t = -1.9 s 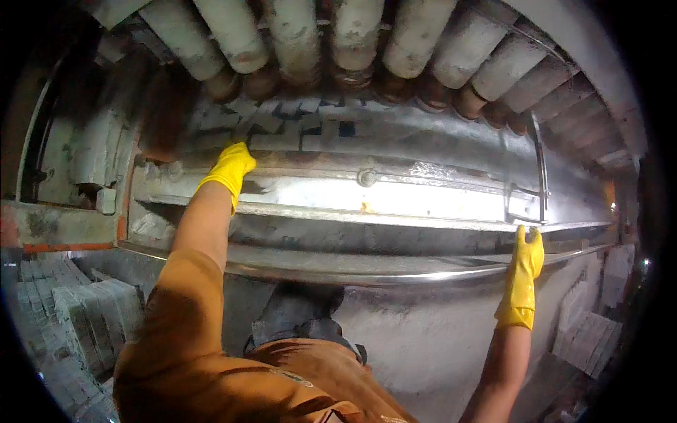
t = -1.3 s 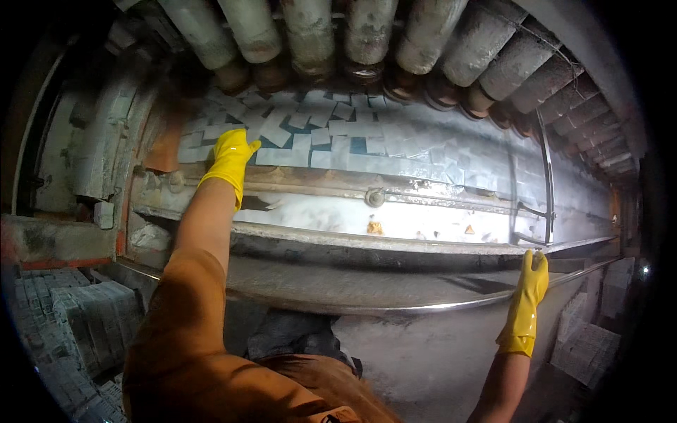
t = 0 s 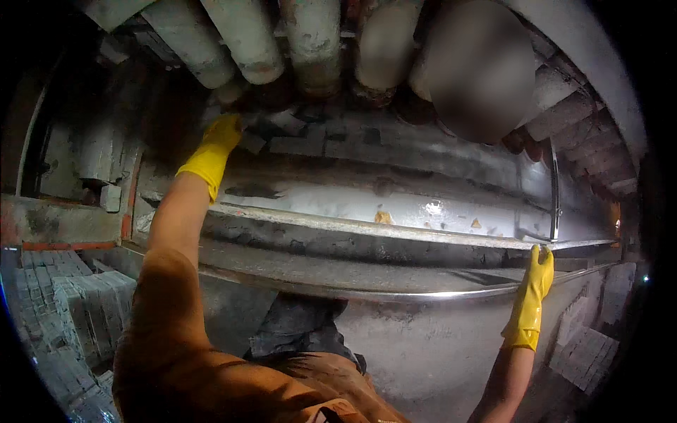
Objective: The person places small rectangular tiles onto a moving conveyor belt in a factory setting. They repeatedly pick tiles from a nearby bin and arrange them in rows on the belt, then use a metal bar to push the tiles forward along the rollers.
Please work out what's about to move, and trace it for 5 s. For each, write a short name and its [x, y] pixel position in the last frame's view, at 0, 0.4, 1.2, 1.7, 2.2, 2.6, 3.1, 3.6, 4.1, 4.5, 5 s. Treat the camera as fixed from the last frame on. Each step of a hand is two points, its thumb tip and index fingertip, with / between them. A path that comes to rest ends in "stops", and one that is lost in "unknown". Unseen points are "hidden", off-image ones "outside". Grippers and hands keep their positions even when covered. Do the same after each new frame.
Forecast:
small gray rectangular tile: [252, 143] [273, 156] hidden hidden hidden hidden hidden hidden hidden hidden hidden
left hand: [240, 122]/[237, 120] [271, 151]/[266, 150] [177, 187]/[174, 182] [184, 184]/[185, 184] [235, 165]/[235, 161] [249, 157]/[254, 152] [259, 146]/[266, 138] [239, 153]/[241, 140] [246, 166]/[249, 134] [240, 173]/[243, 153] [250, 167]/[251, 143]
right hand: [536, 245]/[544, 247] [535, 243]/[543, 246] [532, 237]/[540, 238] [531, 239]/[538, 233] [535, 242]/[542, 245] stops

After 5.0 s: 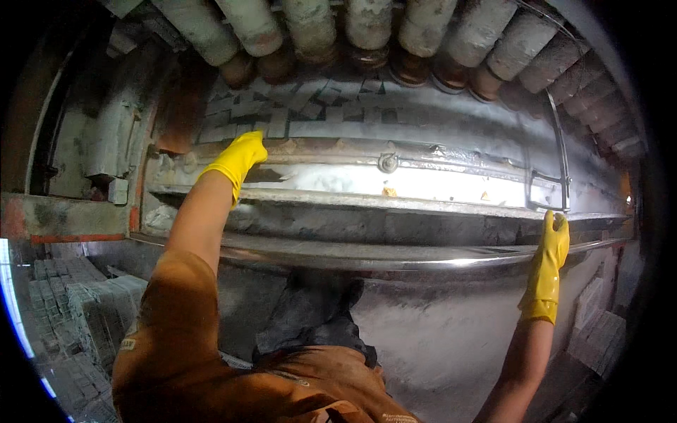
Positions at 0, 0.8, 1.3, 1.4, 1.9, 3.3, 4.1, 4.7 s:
left hand: [259, 154]/[258, 131] [172, 199]/[164, 190] [168, 184]/[161, 184] [163, 184]/[155, 184] [167, 181]/[158, 184] [163, 184]/[157, 184] [162, 181]/[157, 184] [157, 179]/[153, 180]
right hand: [550, 210]/[557, 214] [546, 202]/[556, 208] [531, 202]/[538, 210] [522, 206]/[533, 207] [533, 207]/[535, 204] [523, 203]/[537, 205] [524, 206]/[537, 214] [533, 201]/[554, 204]

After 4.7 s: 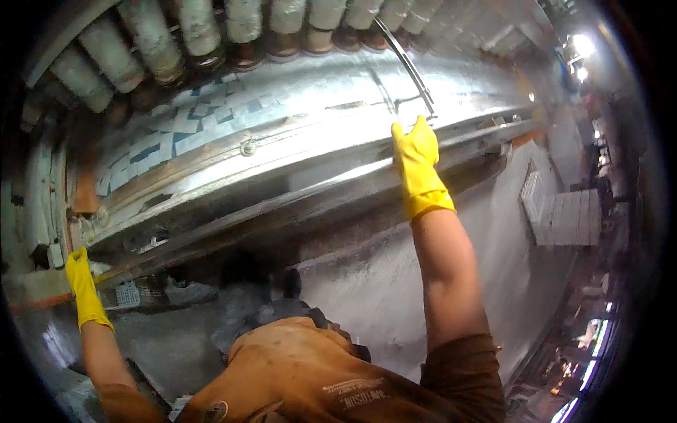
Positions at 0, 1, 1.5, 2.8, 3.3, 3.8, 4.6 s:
left hand: [81, 247]/[79, 251] [333, 103]/[329, 100] [300, 133]/[302, 109] [91, 238]/[84, 239] [90, 238]/[82, 237] [94, 238]/[89, 240] [179, 200]/[163, 199]
right hand: [393, 122]/[419, 116] [417, 121]/[433, 121] [416, 120]/[430, 122] [405, 116]/[437, 110] [401, 116]/[427, 111] [413, 110]/[431, 113] [370, 110]/[370, 98]

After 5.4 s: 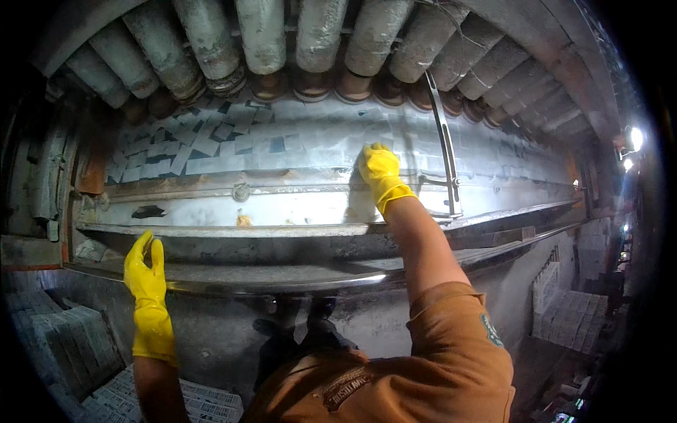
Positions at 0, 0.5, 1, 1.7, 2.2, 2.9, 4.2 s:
small gray rectangular tile: hidden hidden [370, 144] [419, 184] [437, 210] [440, 206] [450, 212]
left hand: [156, 243]/[147, 233] [155, 244]/[147, 235] [156, 243]/[146, 233] [156, 234]/[146, 226] [155, 226]/[145, 219] [169, 232]/[156, 221] [361, 185]/[362, 156]
right hand: [360, 158]/[365, 153] [348, 150]/[365, 150] [364, 140]/[376, 144] [422, 177]/[425, 186] [440, 210]/[445, 213] [445, 205]/[452, 204] [441, 218]/[447, 221]

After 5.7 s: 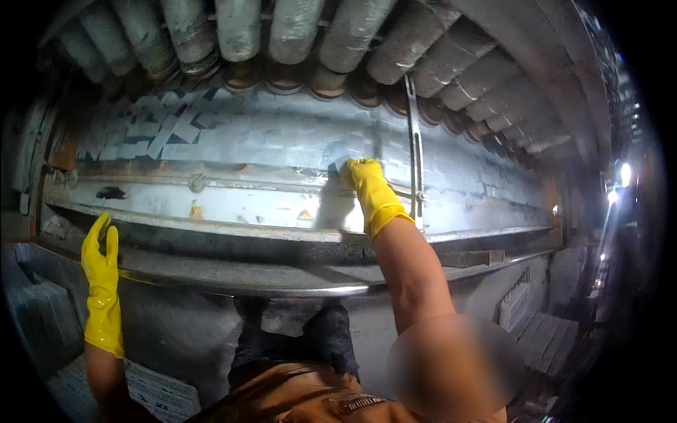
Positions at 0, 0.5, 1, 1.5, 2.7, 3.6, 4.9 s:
left hand: [109, 230]/[103, 214] [112, 235]/[105, 217] [123, 225]/[111, 209] [129, 229]/[117, 212] [161, 282]/[155, 246] [63, 215]/[66, 198] [106, 158]/[108, 143]
right hand: [344, 158]/[343, 164] [333, 164]/[339, 156] [349, 187]/[355, 166] [365, 228]/[374, 229] [228, 204]/[259, 200] [282, 216]/[302, 215] [230, 266]/[240, 249]

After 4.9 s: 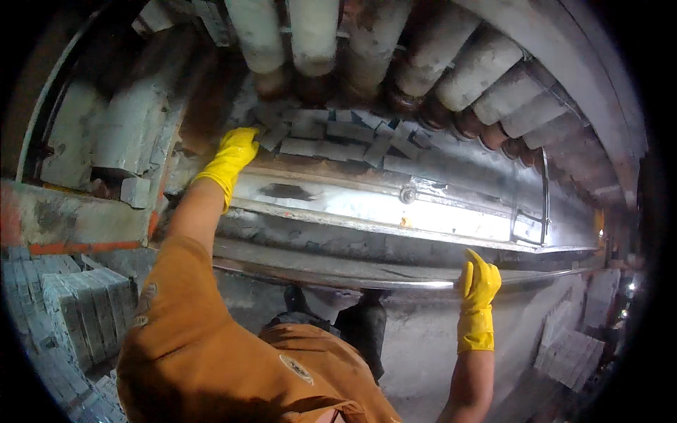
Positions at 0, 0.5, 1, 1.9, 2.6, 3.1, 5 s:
left hand: [259, 147]/[258, 131] [257, 149]/[264, 128] [269, 162]/[271, 137] [228, 142]/[223, 127] [229, 153]/[229, 138] [255, 207]/[258, 191] [380, 168]/[386, 152]

